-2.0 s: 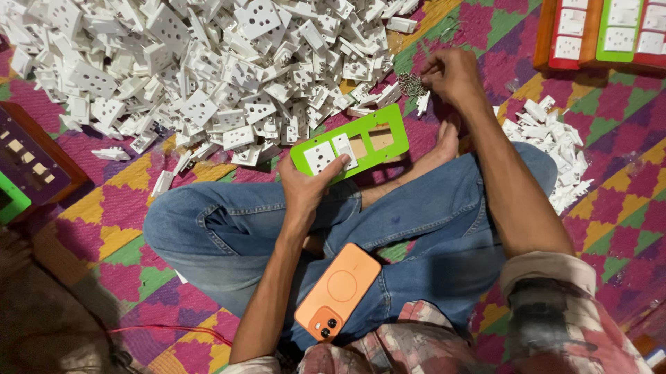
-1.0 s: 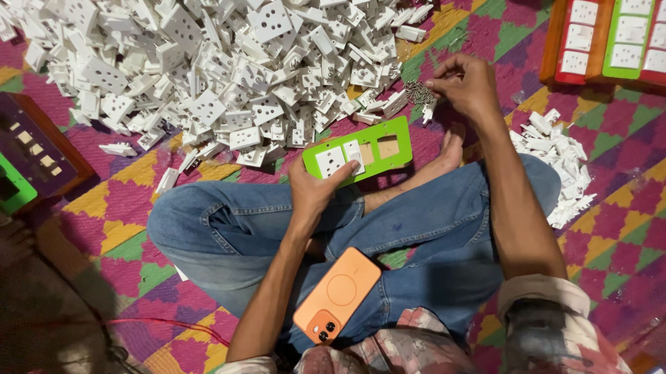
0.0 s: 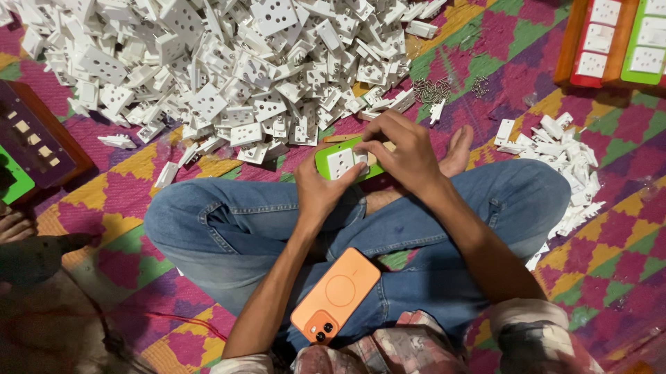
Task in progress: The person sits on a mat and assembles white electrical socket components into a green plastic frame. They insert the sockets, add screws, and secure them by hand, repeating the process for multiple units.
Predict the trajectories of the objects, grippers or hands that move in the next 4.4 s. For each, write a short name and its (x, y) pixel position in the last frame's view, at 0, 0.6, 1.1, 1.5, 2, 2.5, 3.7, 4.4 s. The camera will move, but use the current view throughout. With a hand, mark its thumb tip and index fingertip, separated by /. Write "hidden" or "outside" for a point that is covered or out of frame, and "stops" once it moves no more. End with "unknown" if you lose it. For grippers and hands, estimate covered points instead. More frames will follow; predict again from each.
green plastic frame with white sockets: (360, 158) (359, 158) (358, 159) (356, 157) (355, 158) (360, 156) (378, 151) (321, 120)
left hand: (361, 165)/(343, 149) (360, 165)/(345, 150) (361, 166)/(345, 149) (358, 165)/(338, 145) (358, 164)/(339, 145) (360, 167)/(342, 150) (384, 180)/(363, 136) (309, 144)/(319, 126)
right hand: (361, 144)/(370, 136) (356, 146)/(362, 138) (363, 134)/(366, 125) (366, 156)/(367, 143) (360, 152)/(362, 142) (363, 152)/(369, 132) (399, 112)/(397, 117) (495, 96)/(499, 89)

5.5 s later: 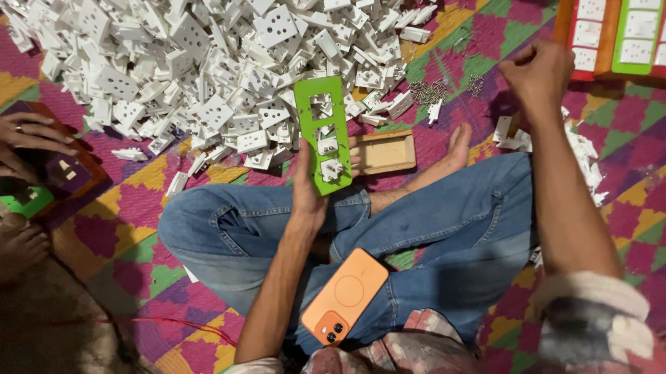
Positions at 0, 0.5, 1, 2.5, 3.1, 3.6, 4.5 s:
green plastic frame with white sockets: (324, 135) (335, 137) (346, 140) (342, 139) (350, 142) (333, 133) (320, 136)
left hand: (300, 141)/(342, 134) (311, 142)/(340, 140) (325, 145)/(349, 148) (318, 142)/(347, 147) (330, 144)/(345, 150) (310, 140)/(334, 138) (295, 143)/(327, 131)
right hand: (508, 65)/(520, 62) (379, 156)/(380, 147) (362, 162)/(364, 151) (360, 156)/(358, 146) (360, 155)/(366, 152) (355, 133)/(356, 131) (340, 174)/(352, 156)

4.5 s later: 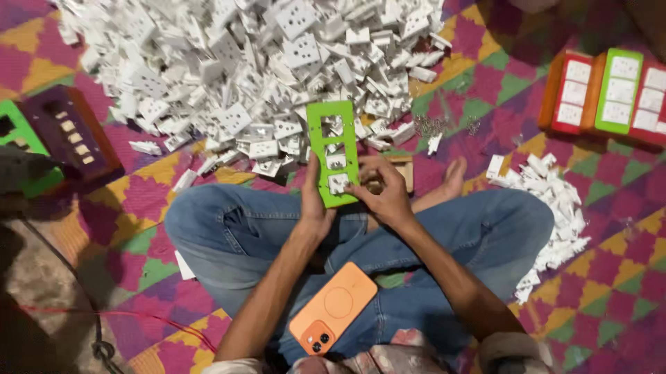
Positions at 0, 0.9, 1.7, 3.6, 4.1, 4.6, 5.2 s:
green plastic frame with white sockets: (334, 154) (339, 154) (350, 148) (350, 178) (358, 166) (364, 164) (364, 162)
left hand: (311, 158)/(341, 151) (316, 158)/(345, 154) (345, 169)/(333, 153) (354, 174)/(340, 157) (367, 160)/(353, 142) (375, 158)/(363, 141) (375, 157)/(362, 140)
right hand: (349, 190)/(361, 175) (354, 189)/(359, 170) (366, 179)/(364, 161) (428, 119)/(437, 115) (464, 124)/(470, 118) (448, 122)/(453, 112) (462, 98)/(469, 93)

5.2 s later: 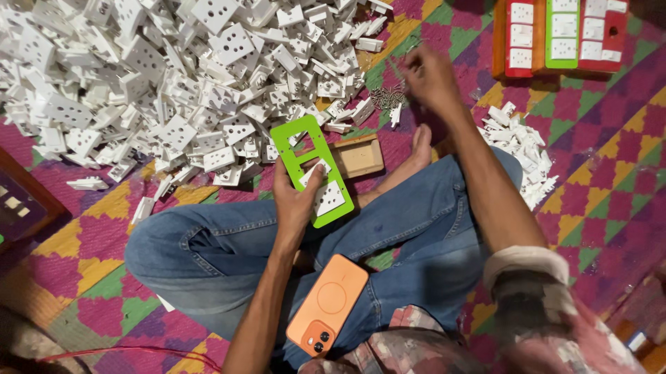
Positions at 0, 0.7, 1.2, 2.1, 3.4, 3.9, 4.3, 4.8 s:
small metal screw: (402, 71) (352, 151) (348, 161) (342, 169) hidden hidden hidden hidden
left hand: (322, 164)/(305, 146) (326, 167)/(310, 153) (333, 174)/(317, 159) (336, 179)/(317, 160) (334, 182)/(316, 164) (331, 178)/(317, 164) (324, 174)/(316, 166) (321, 174)/(317, 167)
right hand: (405, 73)/(411, 67) (358, 151)/(360, 142) (356, 157)/(361, 144) (352, 165)/(356, 153) (339, 184)/(338, 161) (337, 183)/(340, 164) stops

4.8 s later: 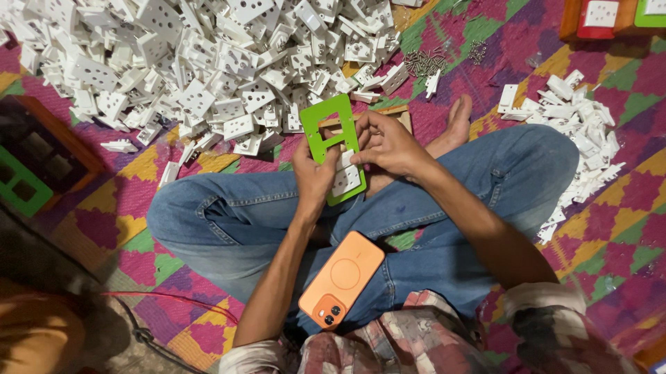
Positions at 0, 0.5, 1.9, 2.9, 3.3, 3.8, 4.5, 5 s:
green plastic frame with white sockets: (333, 149) (331, 144) (326, 137) (326, 135) (321, 129) (338, 126) (371, 160) (313, 125)
left hand: (337, 146)/(333, 138) (341, 144)/(329, 132) (339, 142)/(319, 124) (340, 139)/(319, 118) (330, 137)/(308, 119) (364, 158)/(341, 116) (380, 191)/(364, 144) (296, 141)/(314, 118)
right hand: (353, 161)/(358, 138) (351, 147)/(357, 129) (354, 141)/(356, 125) (351, 140)/(357, 127) (354, 131)/(354, 125) (373, 111)/(371, 109) (409, 109)/(396, 118) (490, 62)/(494, 57)

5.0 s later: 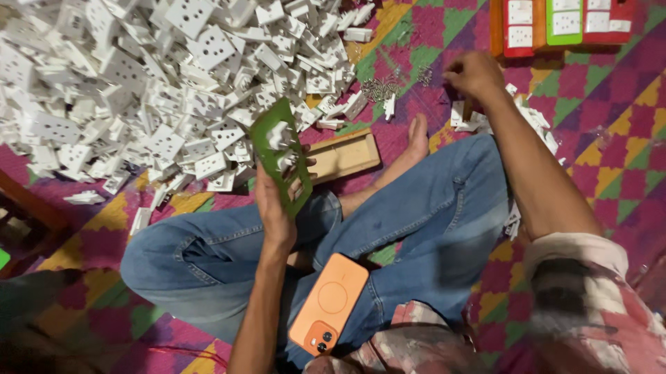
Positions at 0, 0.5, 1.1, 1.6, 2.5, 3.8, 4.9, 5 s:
green plastic frame with white sockets: (282, 158) (292, 160) (286, 163) (294, 162) (301, 164) stops
left hand: (267, 177)/(282, 150) (265, 169)/(304, 147) (253, 168)/(303, 147) (262, 169)/(309, 149) (273, 169)/(318, 159) stops
right hand: (442, 76)/(445, 71) (427, 74)/(442, 73) (451, 39)/(453, 40) (389, 113)/(389, 104) (326, 165)/(325, 154) stops

